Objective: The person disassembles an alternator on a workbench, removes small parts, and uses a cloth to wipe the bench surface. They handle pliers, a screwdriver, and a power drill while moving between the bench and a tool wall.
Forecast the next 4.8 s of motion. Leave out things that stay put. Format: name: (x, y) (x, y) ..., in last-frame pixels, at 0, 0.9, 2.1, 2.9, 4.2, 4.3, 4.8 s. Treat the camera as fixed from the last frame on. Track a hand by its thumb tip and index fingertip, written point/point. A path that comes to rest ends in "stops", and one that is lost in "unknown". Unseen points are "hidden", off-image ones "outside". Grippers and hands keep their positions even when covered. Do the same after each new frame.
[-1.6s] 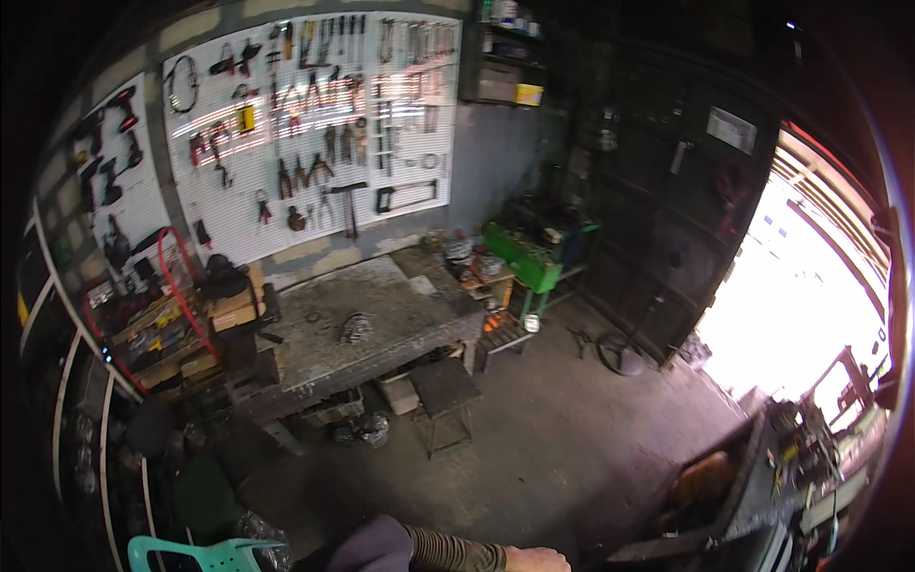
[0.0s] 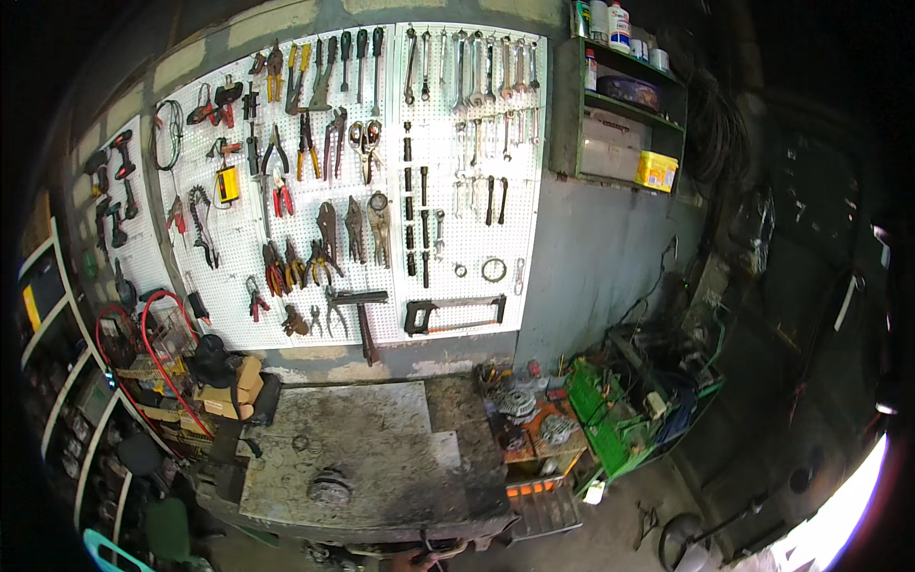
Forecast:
black wrench: hidden (548, 388) (525, 198) hidden hidden hidden hidden
left hand: (436, 557)/(431, 555) (555, 388)/(547, 386) (417, 481)/(417, 480) (484, 473)/(479, 481) unknown
right hand: outside (558, 392)/(557, 382) (522, 207)/(526, 210) (575, 551)/(579, 552) unknown

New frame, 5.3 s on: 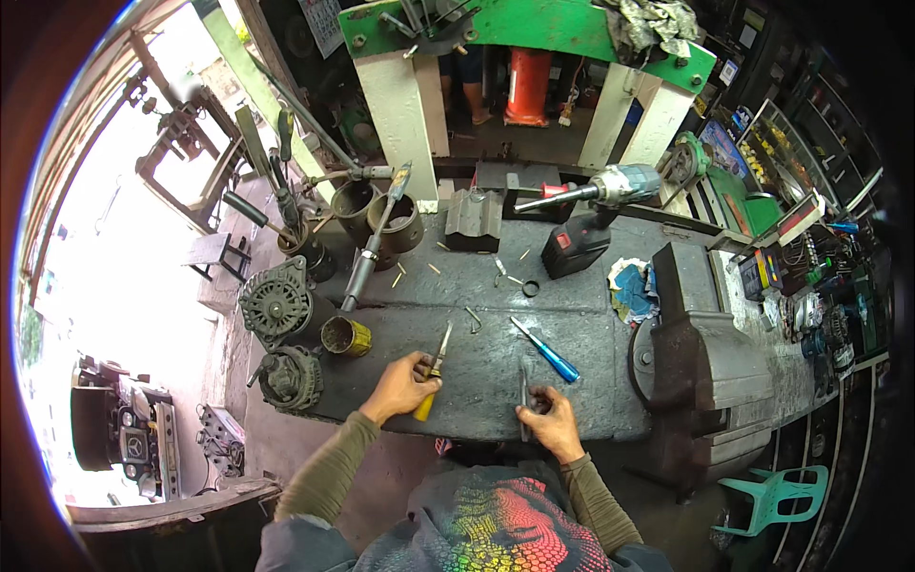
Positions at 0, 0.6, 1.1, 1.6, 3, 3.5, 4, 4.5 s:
yellow-handled long-nose pliers: (433, 372) (381, 419) (366, 434) (354, 437) (408, 377) (712, 527) (773, 477) (825, 404)
gray metal pliers: (525, 402) (370, 415) (357, 433) (344, 437) hidden hidden hidden hidden
steel socket: (411, 390) (411, 390) (411, 390) (411, 390) (411, 389) (702, 544) (769, 496) (829, 408)
left hand: (434, 381)/(434, 364) (396, 421)/(396, 416) (383, 435)/(381, 432) (372, 440)/(369, 437) (410, 399)/(402, 384) (691, 554)/(692, 533) (767, 492)/(756, 493) (822, 413)/(812, 424)
right hand: (515, 409)/(526, 394) (474, 332)/(486, 324) (464, 330)/(475, 322) (433, 8)/(444, 3) (603, 514)/(600, 516) (653, 511)/(653, 507) (765, 498)/(778, 483) (826, 411)/(828, 403)

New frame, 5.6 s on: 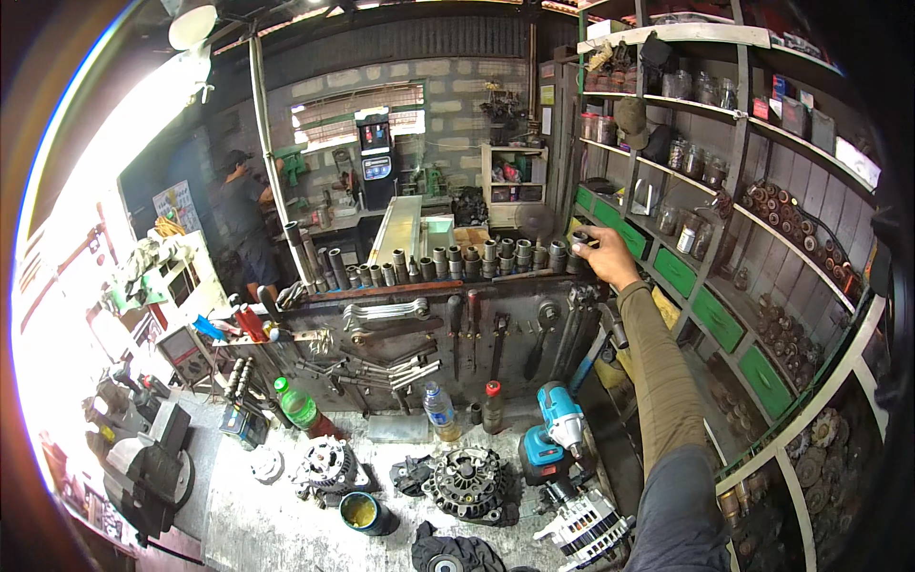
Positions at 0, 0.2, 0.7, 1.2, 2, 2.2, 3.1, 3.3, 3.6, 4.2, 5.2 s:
right hand: (573, 248)/(578, 229) (573, 248)/(576, 229) (617, 260)/(619, 236) outside unknown

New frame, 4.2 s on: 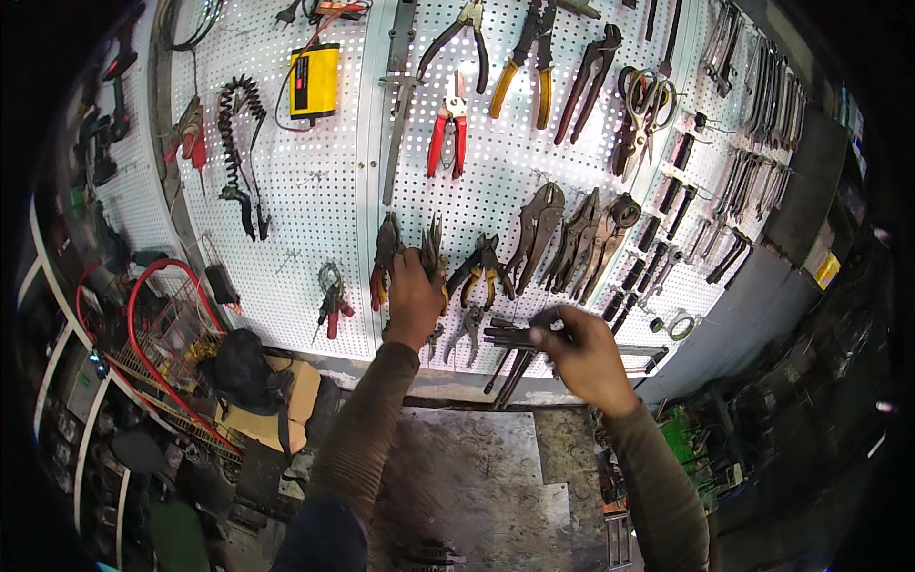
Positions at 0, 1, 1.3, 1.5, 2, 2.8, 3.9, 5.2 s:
left hand: (439, 270)/(419, 251) (440, 274)/(422, 251) (440, 316)/(410, 284) (492, 408)/(475, 379) outside outside unknown
right hand: (537, 337)/(541, 328) (505, 483)/(523, 458) outside outside outside unknown

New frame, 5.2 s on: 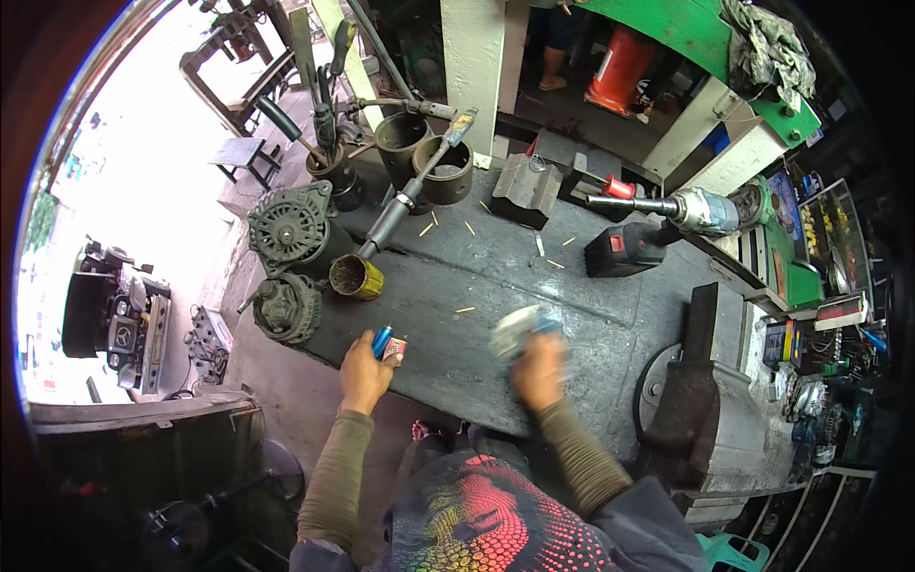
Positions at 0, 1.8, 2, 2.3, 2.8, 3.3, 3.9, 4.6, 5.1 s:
blue-handled screwdriver: (380, 343) (287, 458) (272, 420) (247, 435) (263, 402) (357, 368) (281, 402) (241, 440) (258, 444)
red matchbox: (395, 350) (306, 459) (291, 418) (267, 434) (283, 397) (378, 351) (309, 390) (266, 428) (283, 433)
blue and white cloth: (523, 333) (490, 263) (353, 423) (628, 348) (612, 384) (493, 381) (318, 463) (341, 341) (388, 346)
left hand: (395, 358)/(372, 338) (312, 454)/(302, 449) (294, 424)/(284, 417) (269, 433)/(260, 421) (287, 400)/(278, 388) (387, 366)/(375, 354) (315, 403)/(296, 400) (277, 436)/(265, 427) (297, 438)/(287, 432)
right hand: (533, 359)/(531, 344) (466, 316)/(461, 297) (366, 442)/(349, 429) (598, 350)/(600, 341) (578, 407)/(589, 386) (466, 415)/(470, 399) (343, 432)/(328, 417) (349, 379)/(338, 369) (391, 326)/(402, 285)

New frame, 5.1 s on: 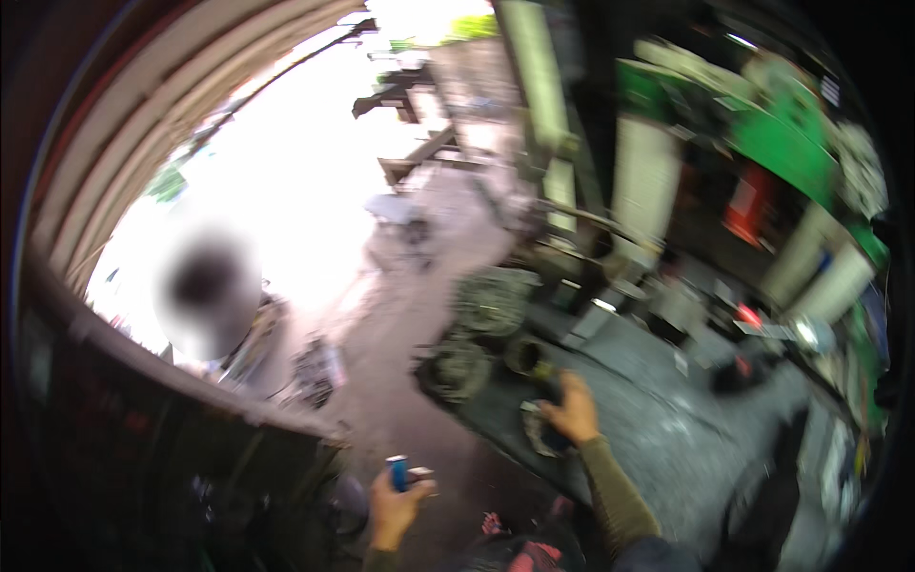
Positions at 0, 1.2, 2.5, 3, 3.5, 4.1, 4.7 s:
blue-handled screwdriver: (399, 476) (416, 479) (374, 490) (370, 502) (441, 467) (425, 477) (456, 460)
red matchbox: (419, 475) (432, 478) (391, 487) (384, 502) (455, 470) (441, 483) (474, 470)
blue and white cloth: (545, 426) (551, 429) (461, 468) hidden hidden hidden (684, 556)
yellow can: (530, 360) hidden hidden hidden hidden hidden (630, 325)
left hand: (432, 483)/(422, 475) (444, 483)/(435, 479) (400, 492)/(392, 487) (397, 505)/(390, 501) (457, 482)/(451, 474) (449, 489)/(441, 482) (477, 476)/(473, 465)
right hand: (543, 411)/(562, 377) (566, 447)/(572, 424) (487, 471)/(486, 452) (673, 531)/(672, 519) (680, 556)/(690, 542) outside outside/(699, 562)

